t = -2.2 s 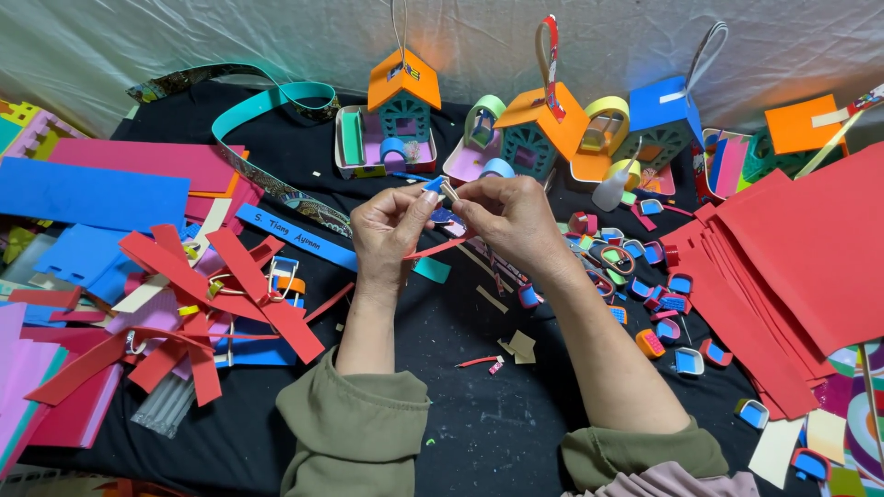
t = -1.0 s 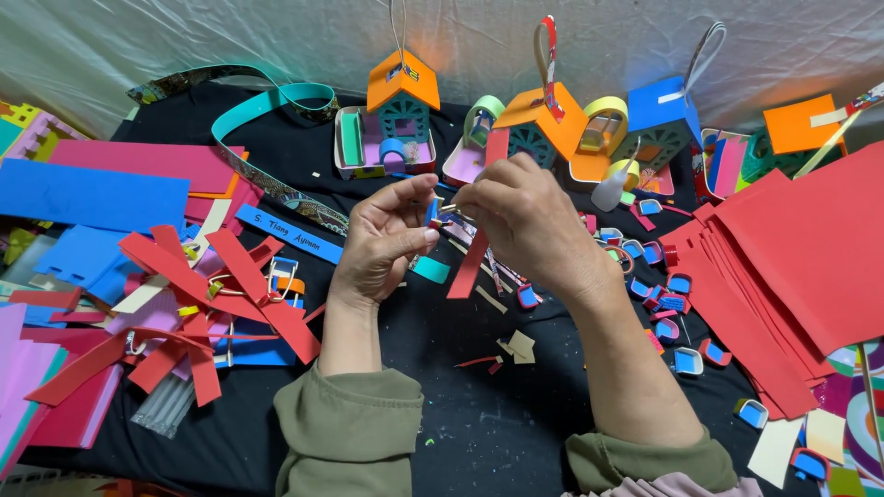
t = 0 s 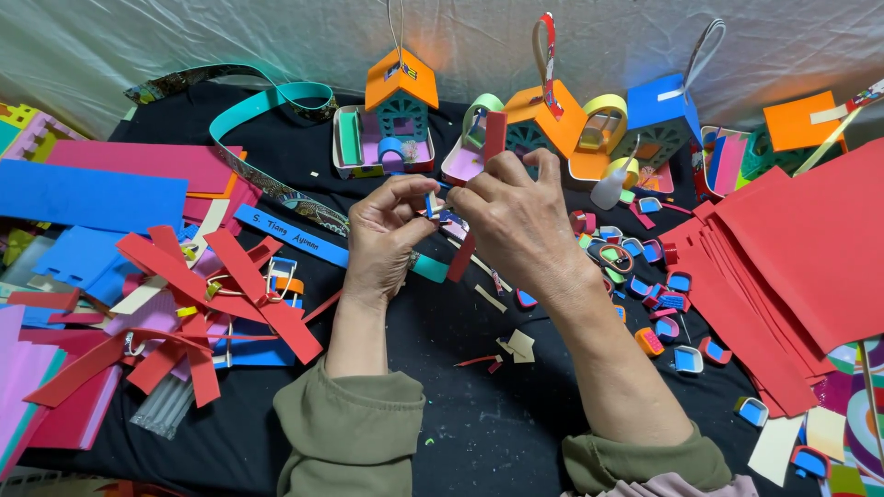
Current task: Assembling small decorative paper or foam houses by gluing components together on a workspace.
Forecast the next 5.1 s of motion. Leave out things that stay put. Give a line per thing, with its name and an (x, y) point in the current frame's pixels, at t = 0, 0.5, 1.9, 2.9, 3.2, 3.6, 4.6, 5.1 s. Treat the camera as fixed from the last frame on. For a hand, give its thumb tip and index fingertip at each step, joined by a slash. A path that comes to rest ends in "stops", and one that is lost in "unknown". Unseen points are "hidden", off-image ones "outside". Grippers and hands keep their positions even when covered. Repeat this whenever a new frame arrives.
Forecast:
red foam strip: (481, 200) (479, 207) (491, 221) (482, 235) (483, 235) (477, 241) (473, 228) (468, 245)
right hand: (473, 202)/(457, 198) (457, 209)/(450, 207) (460, 218)/(456, 217) (461, 217)/(458, 212) (464, 215)/(461, 213) (458, 218)/(458, 215) (600, 172)/(619, 165) (609, 188)/(626, 171)

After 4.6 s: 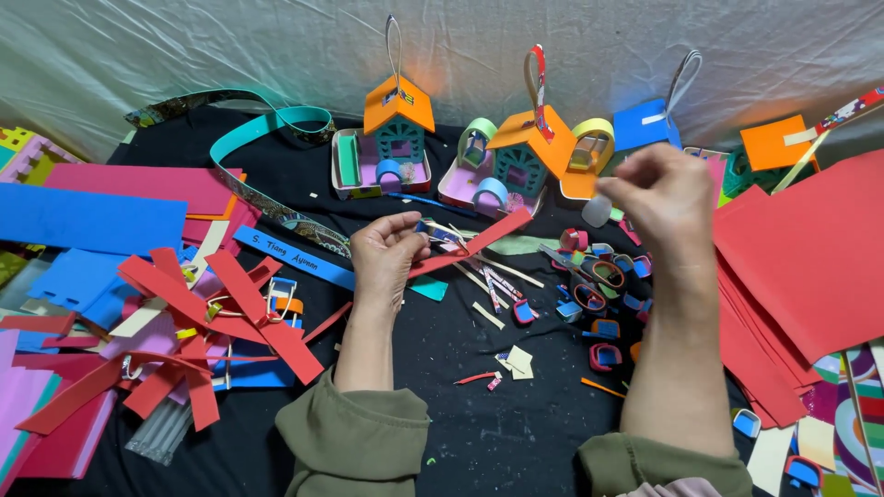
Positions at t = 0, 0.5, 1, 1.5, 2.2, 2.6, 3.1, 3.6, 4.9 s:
small blue foam piece with cream rim: (420, 229) (421, 232) (399, 231) (402, 218) (417, 225) (418, 225) (421, 227) (424, 228) (432, 229)
red foam strip: (472, 246) (471, 262) (455, 272) stops
small translucent glue bottle: (598, 208) (603, 208) (569, 191) (478, 240) (479, 244) (478, 242) (479, 243) (479, 244) (496, 226)
left hand: (426, 236)/(420, 215) (432, 237)/(427, 214) (394, 233)/(401, 201) (397, 229)/(392, 189) (415, 235)/(413, 193) (417, 237)/(417, 195) (420, 240)/(426, 201) (420, 240)/(428, 201) (424, 231)/(427, 198)
right hand: (591, 191)/(609, 185) (600, 206)/(616, 190) (567, 189)/(563, 163) (465, 246)/(452, 236) (465, 249)/(451, 237) (466, 247)/(452, 233) (469, 246)/(455, 234) (469, 245)/(456, 231) (487, 231)/(472, 213)

